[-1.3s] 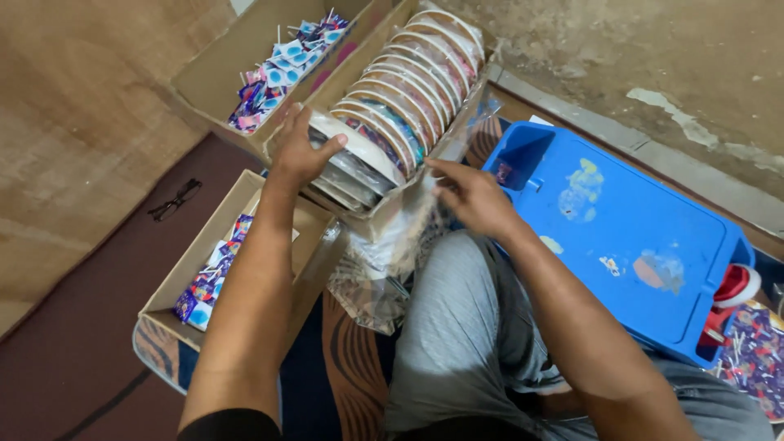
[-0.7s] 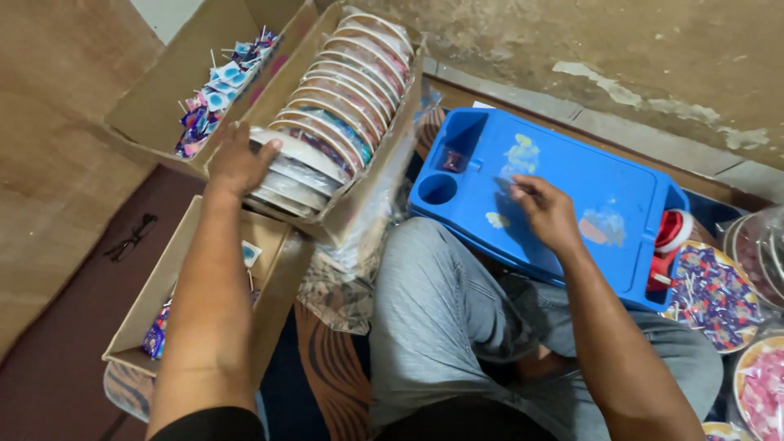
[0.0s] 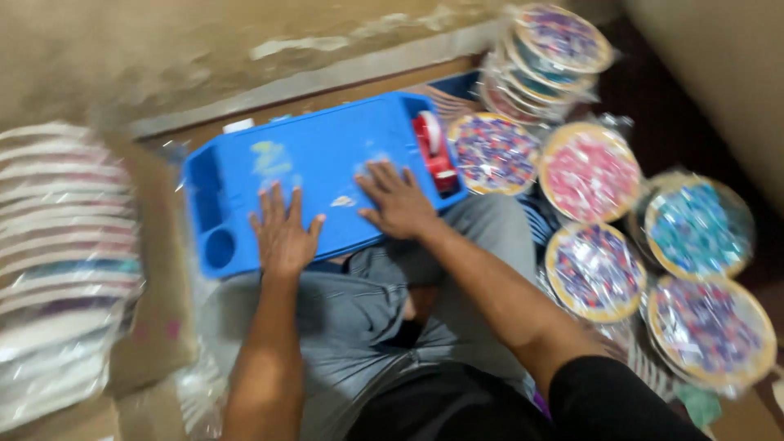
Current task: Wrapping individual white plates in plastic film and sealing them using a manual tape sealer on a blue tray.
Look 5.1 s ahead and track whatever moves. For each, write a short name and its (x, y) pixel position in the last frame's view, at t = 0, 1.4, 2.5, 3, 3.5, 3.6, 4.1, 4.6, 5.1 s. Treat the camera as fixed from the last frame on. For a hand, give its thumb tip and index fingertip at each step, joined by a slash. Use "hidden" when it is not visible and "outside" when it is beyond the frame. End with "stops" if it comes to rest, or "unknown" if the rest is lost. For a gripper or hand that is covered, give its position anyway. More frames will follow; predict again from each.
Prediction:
plastic-wrapped paper plate of purple lollipops: (492, 153) (449, 135) (461, 128) (455, 162) (498, 133) (498, 150) (495, 167) (494, 165) (492, 159)
left hand: (322, 220)/(297, 193) (349, 212)/(319, 189) (408, 151)/(401, 132) (396, 159)/(401, 153) (432, 138)/(448, 125) (432, 150)/(448, 140) (429, 171)/(454, 155) (458, 167)/(460, 147) (459, 165)/(470, 149)
right hand: (361, 212)/(359, 179) (480, 151)/(481, 162) (504, 160)/(508, 157) (516, 160)/(511, 158) (570, 145)/(563, 147) (570, 151)/(568, 156) (550, 173)/(542, 172) (532, 204)/(538, 185) (521, 196)/(526, 198)

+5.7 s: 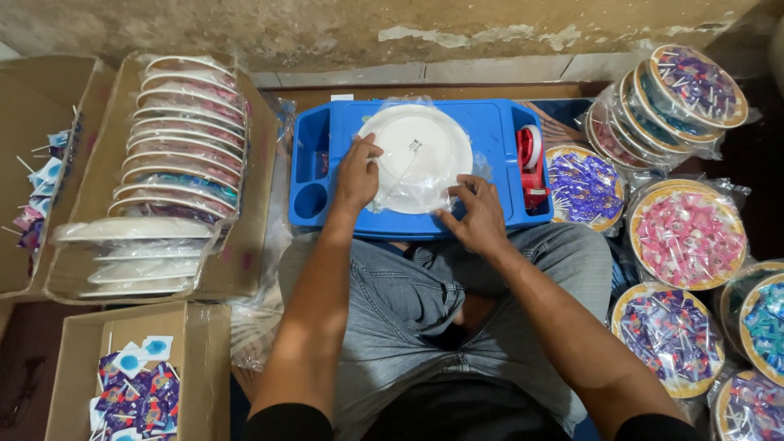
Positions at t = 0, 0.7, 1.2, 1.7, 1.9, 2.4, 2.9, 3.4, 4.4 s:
plastic-wrapped paper plate of purple lollipops: (415, 158) (409, 157) (425, 156) (434, 154) (432, 157) (430, 159) stops
left hand: (370, 164)/(382, 154) (401, 213)/(397, 204) (408, 204)/(404, 193) (414, 212)/(416, 207) (415, 208)/(413, 202) (419, 209)/(415, 209) (428, 211)/(427, 214) (427, 245)/(427, 222) (421, 235)/(425, 226)
right hand: (439, 214)/(449, 195) (440, 219)/(444, 206) (432, 224)/(444, 215) (454, 209)/(456, 203) (448, 220)/(454, 200) (449, 207)/(450, 219) (448, 214)/(451, 218) (445, 236)/(443, 225) (443, 236)/(446, 228)

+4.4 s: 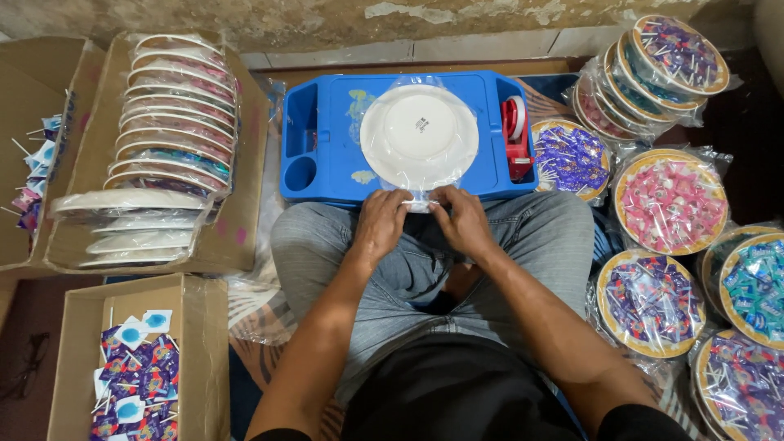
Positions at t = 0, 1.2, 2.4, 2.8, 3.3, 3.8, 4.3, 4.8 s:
plastic-wrapped paper plate of purple lollipops: (419, 136) (421, 139) (420, 139) (421, 136) (399, 136) stops
left hand: (408, 207)/(412, 198) (407, 194)/(411, 195) (408, 179)/(408, 172) (410, 186)/(407, 167) (406, 179)/(399, 185) (415, 180)/(406, 147) (410, 169)/(406, 153) (415, 170)/(405, 155)
right hand: (429, 208)/(432, 200) (433, 198)/(435, 196) (440, 179)/(442, 178) (443, 181)/(447, 176) (435, 172)/(438, 166) stops

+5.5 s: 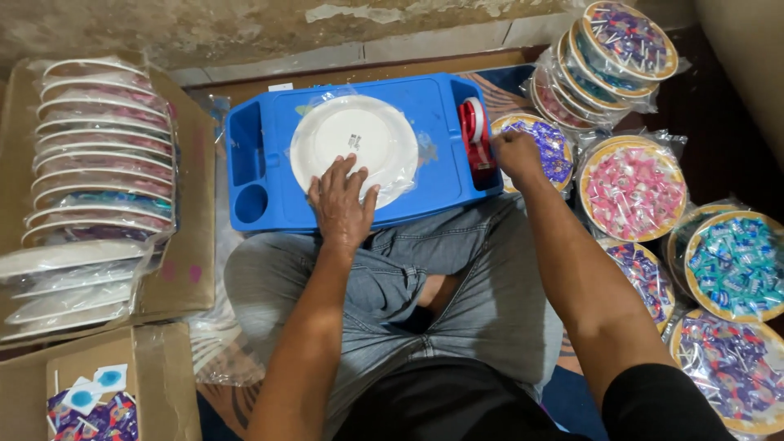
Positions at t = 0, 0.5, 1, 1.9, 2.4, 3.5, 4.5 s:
strip of clear tape: hidden hidden (485, 165) (431, 178) (394, 187) (386, 187) hidden
right hand: (494, 139)/(493, 144) (485, 148)/(490, 154) (493, 168)/(500, 171) (504, 158)/(516, 156) (407, 181)/(402, 185) (382, 188)/(395, 166) (374, 171)/(397, 166)

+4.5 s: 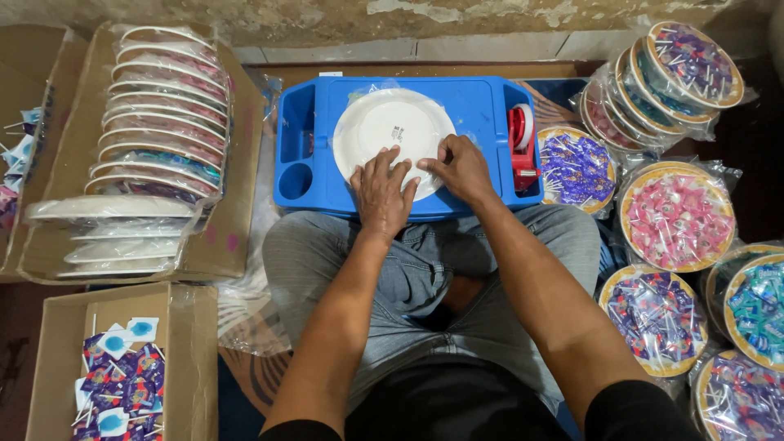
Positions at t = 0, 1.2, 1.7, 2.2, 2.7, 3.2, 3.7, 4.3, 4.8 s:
strip of clear tape: hidden hidden hidden (528, 173) (502, 167) (472, 161) (416, 179) stops
right hand: (419, 164)/(443, 162) (529, 139)/(530, 146) (530, 161)/(531, 167) (537, 177)/(541, 179) (547, 176)/(555, 174) (488, 160)/(484, 166) (431, 177)/(424, 179) (422, 190)/(420, 178) (419, 184)/(439, 165)

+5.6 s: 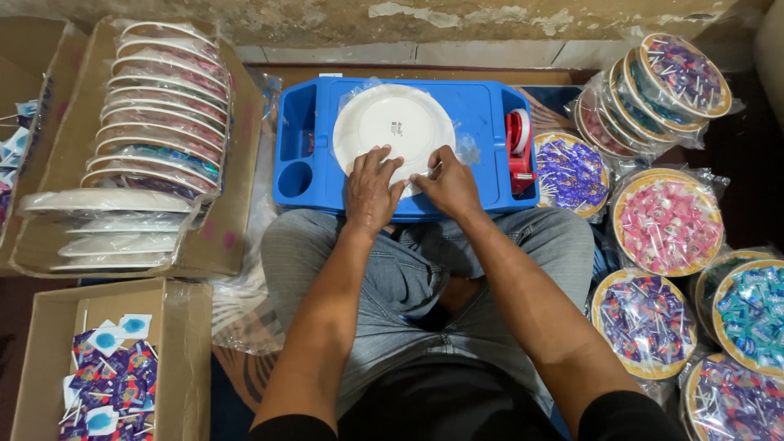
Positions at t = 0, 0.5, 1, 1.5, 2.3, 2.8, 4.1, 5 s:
plastic-wrapped paper plate of purple lollipops: (394, 138) (393, 137) (391, 138) (391, 138) (388, 141) (388, 149) (389, 156) (357, 160)
left hand: (406, 181)/(401, 162) (406, 179)/(400, 163) (405, 181)/(398, 164) (405, 182)/(398, 166) (401, 180)/(396, 165) (334, 142)/(333, 135) (310, 139)/(321, 148) (293, 148)/(303, 151)
right hand: (415, 180)/(433, 170) (414, 173)/(432, 168) (414, 164)/(431, 169) (412, 160)/(434, 170) (437, 156)/(440, 169) (450, 160)/(453, 157) (451, 158)/(454, 144) (415, 183)/(410, 148)

